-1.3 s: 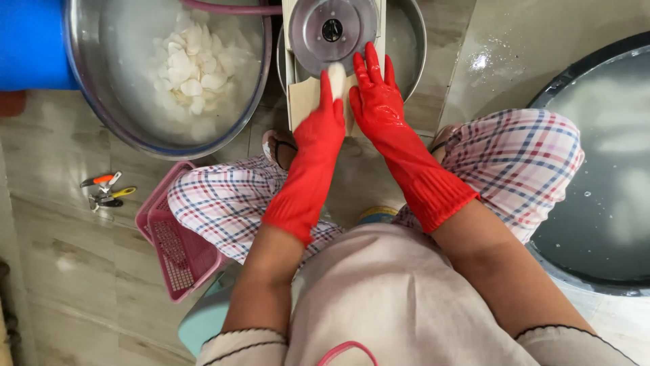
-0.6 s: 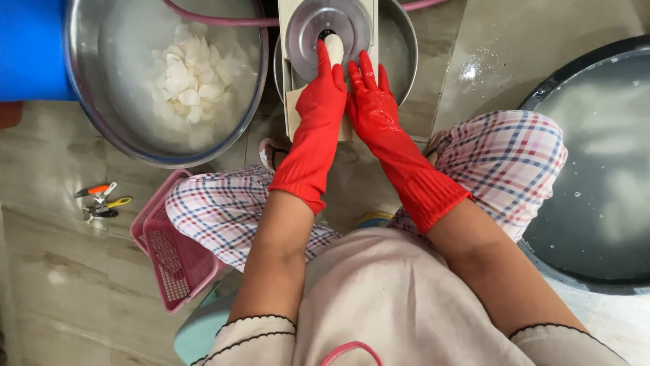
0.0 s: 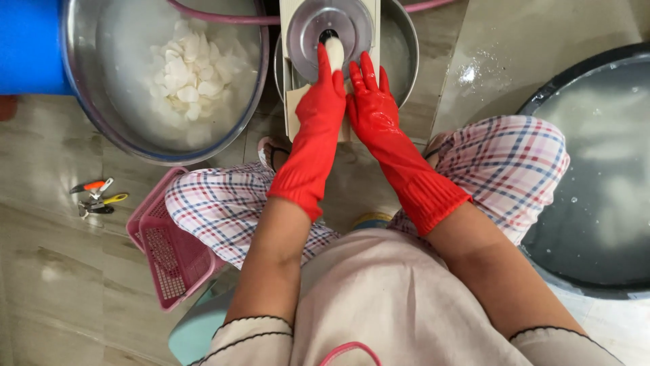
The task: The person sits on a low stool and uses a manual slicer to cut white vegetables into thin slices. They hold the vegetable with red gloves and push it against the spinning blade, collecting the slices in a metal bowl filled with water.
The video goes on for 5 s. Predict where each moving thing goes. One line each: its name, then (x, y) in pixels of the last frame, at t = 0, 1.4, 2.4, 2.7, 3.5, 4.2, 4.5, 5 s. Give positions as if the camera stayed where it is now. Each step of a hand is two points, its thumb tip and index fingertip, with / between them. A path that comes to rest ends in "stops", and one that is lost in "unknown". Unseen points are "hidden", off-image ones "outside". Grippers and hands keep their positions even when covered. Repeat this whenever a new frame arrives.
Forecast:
peeled white vegetable piece: (334, 55) (329, 94) (332, 113) (331, 56) (331, 109) (330, 98) (333, 59) (336, 54)
left hand: (339, 75)/(320, 47) (333, 114)/(317, 86) (334, 133)/(319, 106) (336, 72)/(315, 46) (334, 126)/(317, 98) (335, 117)/(317, 89) (338, 74)/(320, 46) (342, 67)/(321, 43)

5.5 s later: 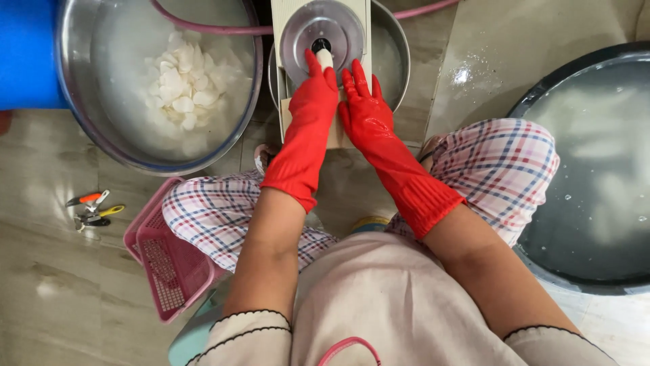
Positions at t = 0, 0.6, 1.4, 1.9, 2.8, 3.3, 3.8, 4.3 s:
peeled white vegetable piece: (324, 62) (324, 94) (330, 92) (325, 98) (326, 104) (324, 108) (324, 99) (324, 91)
left hand: (329, 71)/(305, 52) (328, 109)/(311, 83) (334, 99)/(327, 92) (328, 104)/(323, 99) (330, 117)/(322, 109) (326, 121)/(319, 115) (326, 111)/(320, 107) (327, 100)/(319, 96)
right hand: (344, 106)/(344, 72) (342, 106)/(343, 72) (350, 105)/(348, 76) (344, 112)/(343, 86) (342, 114)/(345, 80) stops

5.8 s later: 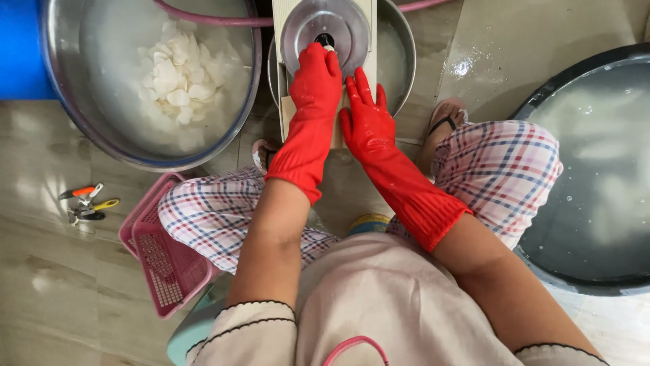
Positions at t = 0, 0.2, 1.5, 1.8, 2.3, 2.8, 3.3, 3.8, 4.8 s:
peeled white vegetable piece: (328, 51) (330, 115) (328, 100) (332, 94) (334, 104) (329, 69) (332, 103) (334, 74) (331, 55)
left hand: (332, 57)/(324, 57) (333, 112)/(318, 81) (307, 97)/(307, 95) (331, 104)/(322, 106) (335, 112)/(326, 109) (330, 79)/(322, 73) (333, 111)/(325, 112) (338, 79)/(329, 85) (335, 63)/(323, 61)

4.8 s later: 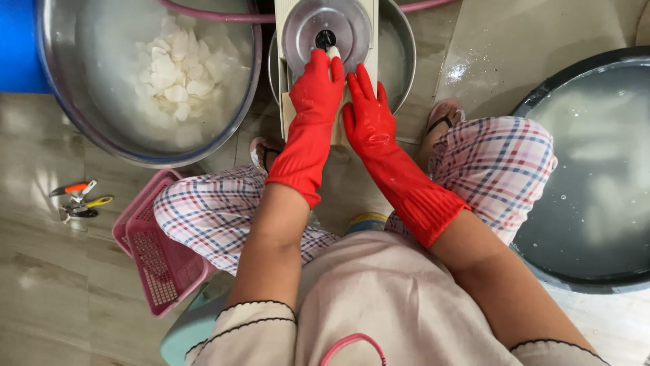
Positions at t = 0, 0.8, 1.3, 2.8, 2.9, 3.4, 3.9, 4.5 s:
peeled white vegetable piece: (333, 55) (322, 76) (317, 100) (330, 94) (330, 102) (335, 87) (334, 105) (332, 92)
left hand: (337, 63)/(324, 61) (321, 81)/(313, 86) (301, 95)/(305, 97) (330, 103)/(320, 103) (330, 110)/(321, 115) (336, 98)/(328, 96) (334, 114)/(325, 114) (334, 101)/(325, 94)

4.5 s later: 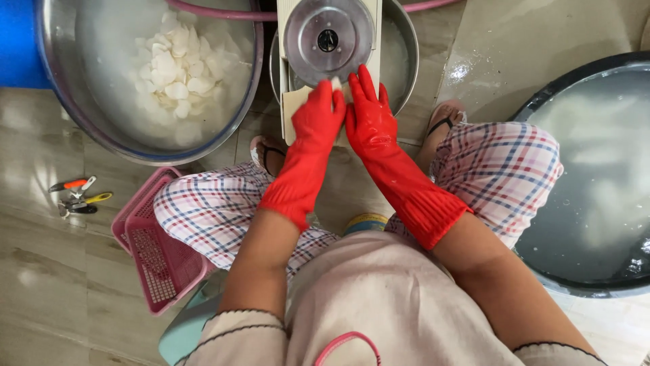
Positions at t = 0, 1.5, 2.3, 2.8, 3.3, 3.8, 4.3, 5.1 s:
peeled white vegetable piece: (335, 85) (331, 70) (320, 96) (322, 92) (323, 99) (323, 93) (327, 97) (332, 50)
left hand: (337, 95)/(328, 88) (335, 76)/(324, 75) (304, 102)/(301, 98) (336, 96)/(307, 77) (332, 109)/(329, 89) (322, 98)/(315, 85) (336, 99)/(317, 73) (339, 53)/(323, 26)

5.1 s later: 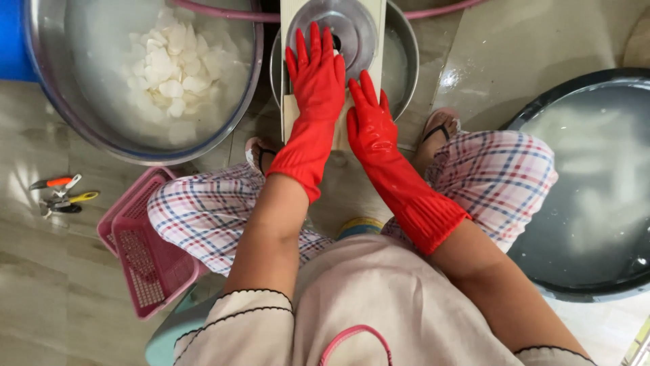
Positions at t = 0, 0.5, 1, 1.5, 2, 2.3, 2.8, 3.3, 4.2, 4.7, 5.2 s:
peeled white vegetable piece: (334, 55) (340, 82) (336, 98) (337, 96) (338, 95) (339, 94) hidden hidden (342, 68) (334, 92) hidden
left hand: (341, 58)/(327, 31) (344, 83)/(334, 56) (342, 103)/(327, 75) (344, 60)/(326, 35) (346, 71)/(330, 45) (344, 96)/(327, 69) (344, 83)/(325, 57) (347, 68)/(328, 45) (342, 66)/(342, 68) (337, 105)/(338, 94) (340, 113)/(342, 100)
right hand: (354, 116)/(352, 81) (354, 116)/(353, 82) (356, 107)/(358, 82) (356, 104)/(350, 89) (355, 103)/(349, 87) (354, 102)/(350, 88) (355, 104)/(349, 89) (357, 103)/(350, 88) (357, 100)/(351, 85) stops

